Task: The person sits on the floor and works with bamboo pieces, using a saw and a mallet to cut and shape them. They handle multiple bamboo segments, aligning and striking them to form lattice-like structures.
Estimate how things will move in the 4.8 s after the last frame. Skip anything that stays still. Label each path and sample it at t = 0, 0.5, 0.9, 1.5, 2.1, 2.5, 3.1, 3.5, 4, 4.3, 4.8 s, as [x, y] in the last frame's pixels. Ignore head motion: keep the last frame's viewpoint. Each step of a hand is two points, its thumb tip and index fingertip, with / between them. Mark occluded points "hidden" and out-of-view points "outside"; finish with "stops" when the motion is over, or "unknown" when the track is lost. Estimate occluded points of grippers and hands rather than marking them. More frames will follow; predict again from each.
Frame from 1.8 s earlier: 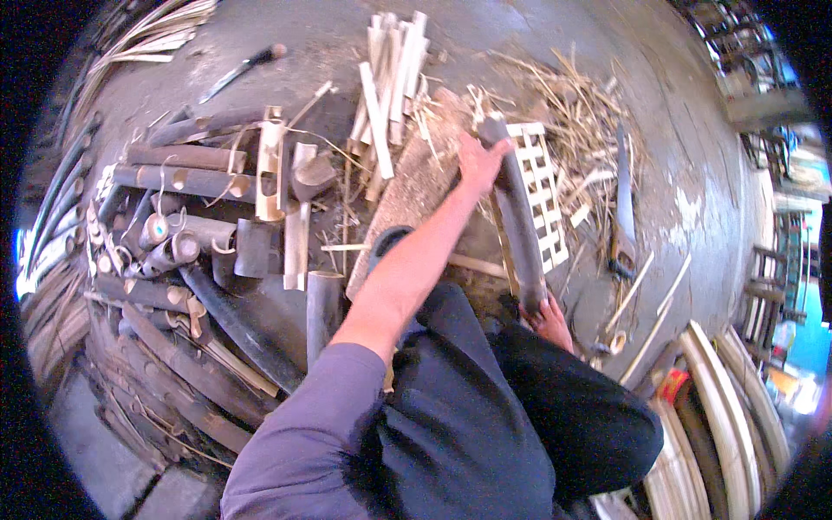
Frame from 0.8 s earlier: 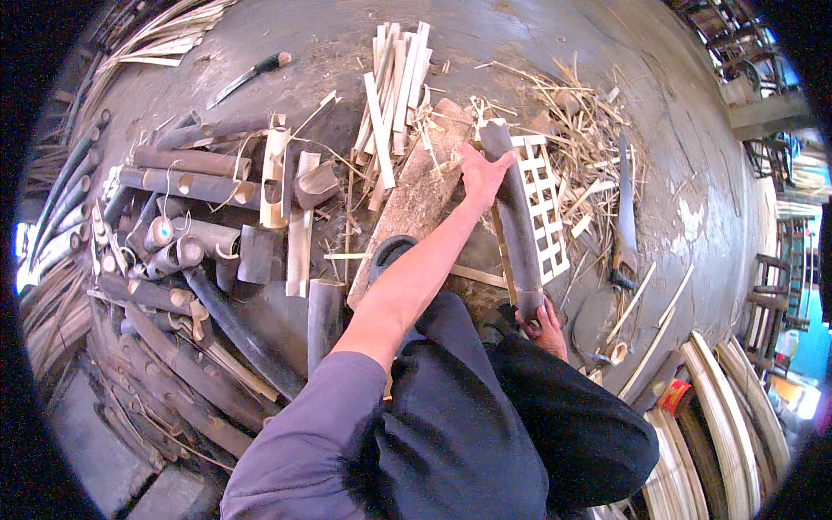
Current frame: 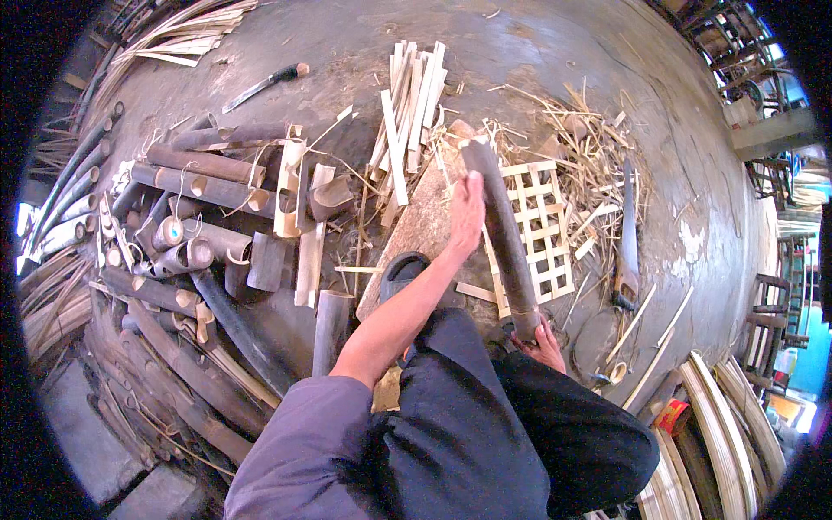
long dark bamboo tube: [504, 238] [453, 237] [465, 219] [477, 228] [469, 235] [465, 227] [470, 236] [472, 234] [474, 234] [467, 234] [466, 211]
flat pale bamboo strip: [394, 147] [375, 141] [532, 220] [507, 204] [479, 209] [475, 206] [483, 224] [489, 227] [562, 236] [587, 343] [576, 353]
left hand: [479, 176]/[473, 178] [384, 188]/[364, 169] [483, 278]/[467, 237] [480, 254]/[466, 217] [457, 179]/[423, 150] [462, 172]/[423, 152] [454, 171]/[418, 149] [455, 168]/[416, 148] [454, 176]/[410, 157] [452, 171]/[433, 156] [418, 154]/[392, 127]
right hand: [529, 336]/[534, 317] [500, 315]/[496, 307] [499, 274]/[502, 258] [520, 268]/[522, 257] [494, 264]/[502, 247] [489, 263]/[496, 246] [518, 270]/[520, 263] [522, 291]/[525, 284] [541, 307]/[550, 302] [550, 391]/[555, 391] [558, 323]/[572, 314]

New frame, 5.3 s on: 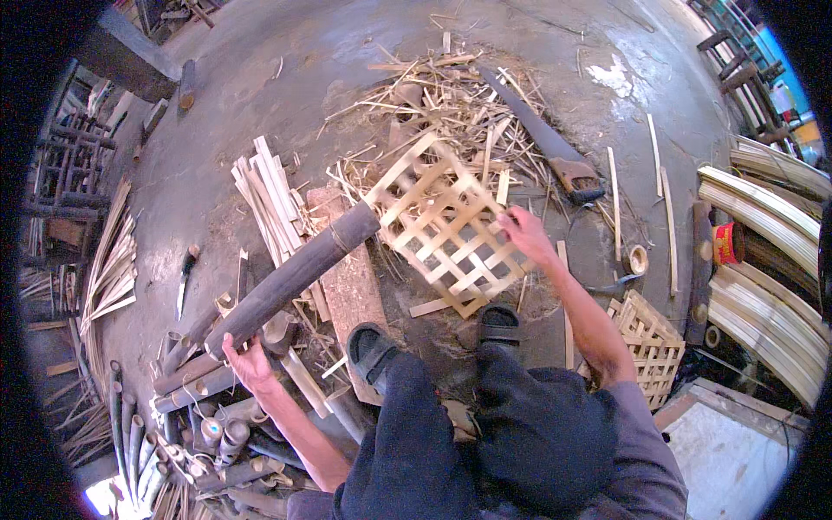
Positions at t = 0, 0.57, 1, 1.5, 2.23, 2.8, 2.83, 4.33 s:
long dark bamboo tube: [294, 277] [286, 291] [280, 316] [301, 311] [313, 284] [339, 284] [335, 286] [452, 170]
rectangular woven bamboo lattice: [449, 224] [601, 208] [591, 209] [591, 209] [591, 209] [591, 209] [591, 209] [649, 216]
short notched bamboo log: hidden [407, 134] [401, 140] [435, 203] [461, 216] stops
left hand: [226, 335]/[225, 327] [232, 357]/[230, 349] [226, 379]/[225, 371] [241, 371]/[239, 362] [283, 325]/[272, 323] [306, 333]/[267, 340] [311, 336]/[272, 336] [402, 215]/[401, 173]
right hand: [500, 216]/[507, 224] [552, 201]/[555, 191] [387, 183]/[390, 169] [471, 264]/[456, 234] [614, 228]/[593, 215] [640, 234]/[620, 218] [633, 229]/[612, 217] [639, 270]/[650, 253]

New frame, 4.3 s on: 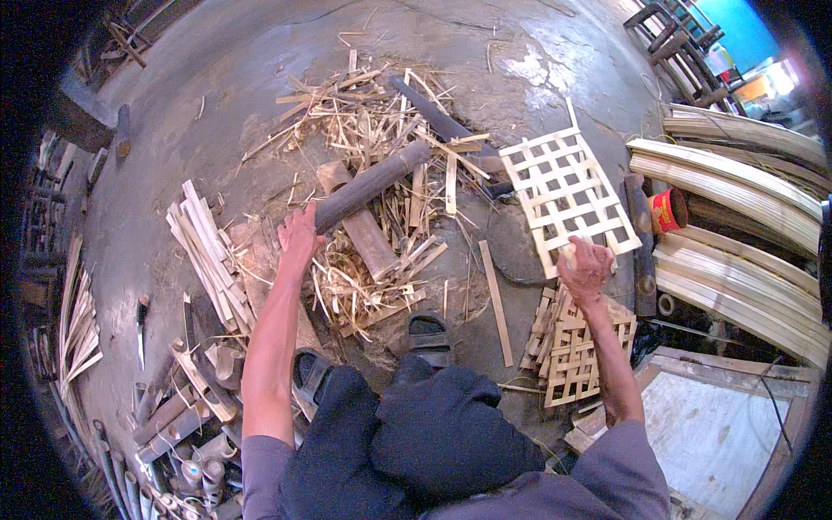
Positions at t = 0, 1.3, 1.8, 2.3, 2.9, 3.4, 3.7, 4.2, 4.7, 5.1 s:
long dark bamboo tube: [364, 188] [398, 185] [335, 303] [318, 316] [315, 323] [313, 326] [319, 324] [324, 322] [314, 335] [318, 335]
flat pale bamboo strip: [495, 302] [495, 302] [495, 302] [495, 302] [495, 301] [490, 286] [555, 240] [361, 262] [295, 330] [295, 334]
left hand: [323, 240]/[315, 200] [372, 292]/[359, 271] [263, 296]/[260, 285] [262, 334]/[262, 344] [257, 342]/[238, 358] [256, 347]/[232, 357] [262, 343]/[238, 348] [261, 352]/[241, 351] [258, 350]/[245, 348] [260, 343]/[243, 348]
right hand: [565, 256]/[575, 238] [389, 248]/[408, 222] [470, 279]/[459, 253] [569, 262]/[540, 240] [504, 311]/[512, 304] [506, 322]/[510, 319] [554, 282]/[560, 271] [427, 279]/[421, 261] [348, 325]/[336, 311] [342, 329]/[332, 317]

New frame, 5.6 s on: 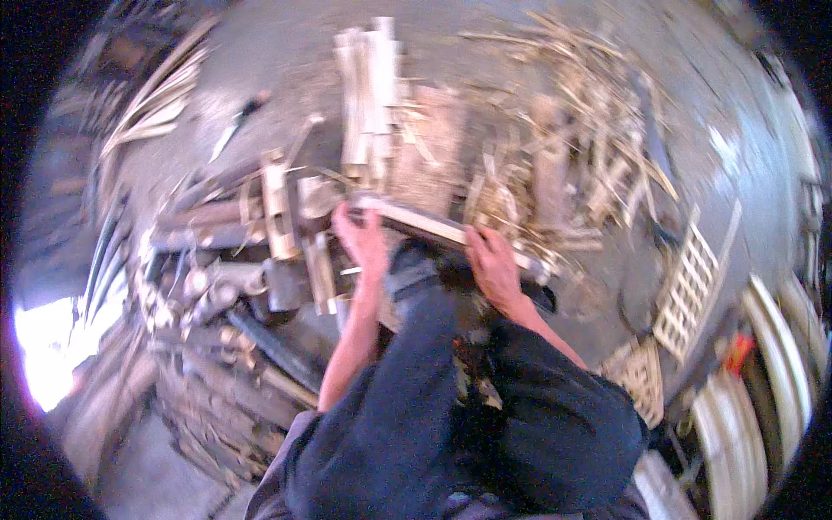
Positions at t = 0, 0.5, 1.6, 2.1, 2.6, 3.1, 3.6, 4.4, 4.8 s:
long dark bamboo tube: [449, 238] [442, 238] [451, 235] [439, 229] [526, 154] [577, 184] stops
flat pale bamboo strip: [419, 221] [414, 223] [423, 222] [418, 228] [533, 152] [595, 181] [595, 186] [600, 188] [602, 188]
left hand: [369, 210]/[342, 204] [375, 208]/[351, 206] [375, 208]/[349, 204] [370, 210]/[327, 196] [432, 168]/[420, 151] [494, 213]/[485, 194] [497, 213]/[489, 196] stops
right hand: [470, 251]/[471, 231] [473, 250]/[473, 229] [474, 251]/[473, 231] [466, 255]/[466, 224] [518, 180]/[519, 170] [590, 177]/[577, 174] [587, 180]/[574, 179] stops

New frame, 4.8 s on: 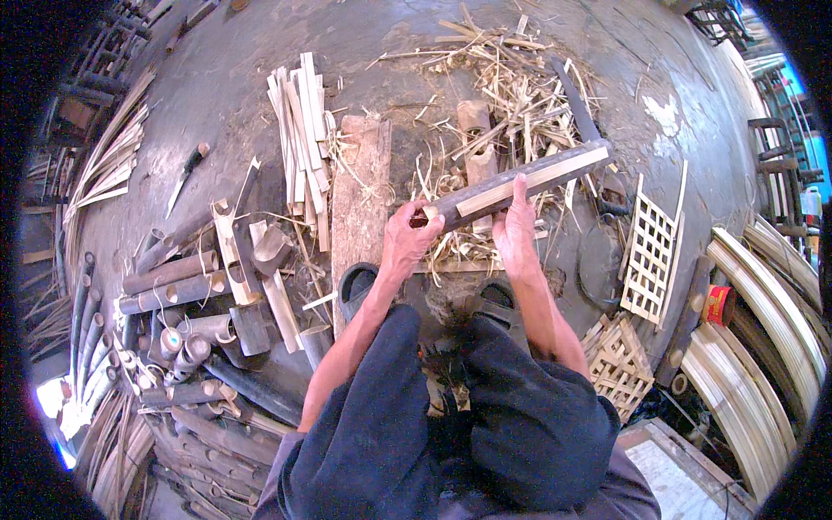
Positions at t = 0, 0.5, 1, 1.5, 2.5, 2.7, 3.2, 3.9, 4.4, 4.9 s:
flat pale bamboo strip: [533, 179] [536, 180] [535, 181] [536, 180] [538, 185] [542, 207] [611, 256] [620, 264] [603, 258] [558, 255]
left hand: [439, 220]/[427, 206] [440, 220]/[431, 207] [440, 219]/[429, 207] [439, 217]/[430, 206] [443, 214]/[433, 200] [446, 197]/[435, 184] [432, 177]/[427, 168] stops
right hand: [525, 177]/[512, 179] [524, 179]/[514, 178] [525, 180]/[511, 181] [525, 178]/[512, 179] [524, 185]/[512, 186] [524, 210]/[515, 205] [581, 256]/[581, 259] [591, 265]/[592, 268] [576, 269]/[573, 266] [593, 208]/[603, 200]

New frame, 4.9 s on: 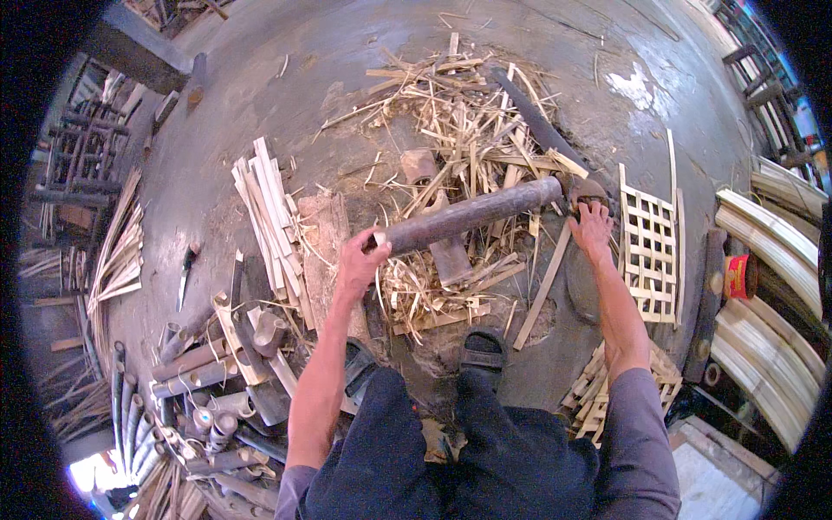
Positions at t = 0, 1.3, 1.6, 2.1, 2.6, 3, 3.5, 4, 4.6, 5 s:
long dark bamboo tube: [468, 214] [475, 172] [455, 178] [449, 179] [445, 180] [457, 180] [453, 181] stops
hand saw with wooden handle: [554, 143] hidden [438, 167] [408, 187] [411, 232] [408, 194] [414, 244] [406, 209] [430, 294] [415, 265]
left hand: [386, 242]/[380, 227] [405, 188]/[399, 191] [409, 189]/[401, 187] [394, 190]/[389, 187] [393, 191]/[387, 190] [395, 179]/[396, 191] [394, 186]/[396, 191] [399, 184]/[398, 188] [394, 193]/[392, 192] [394, 189]/[392, 192]

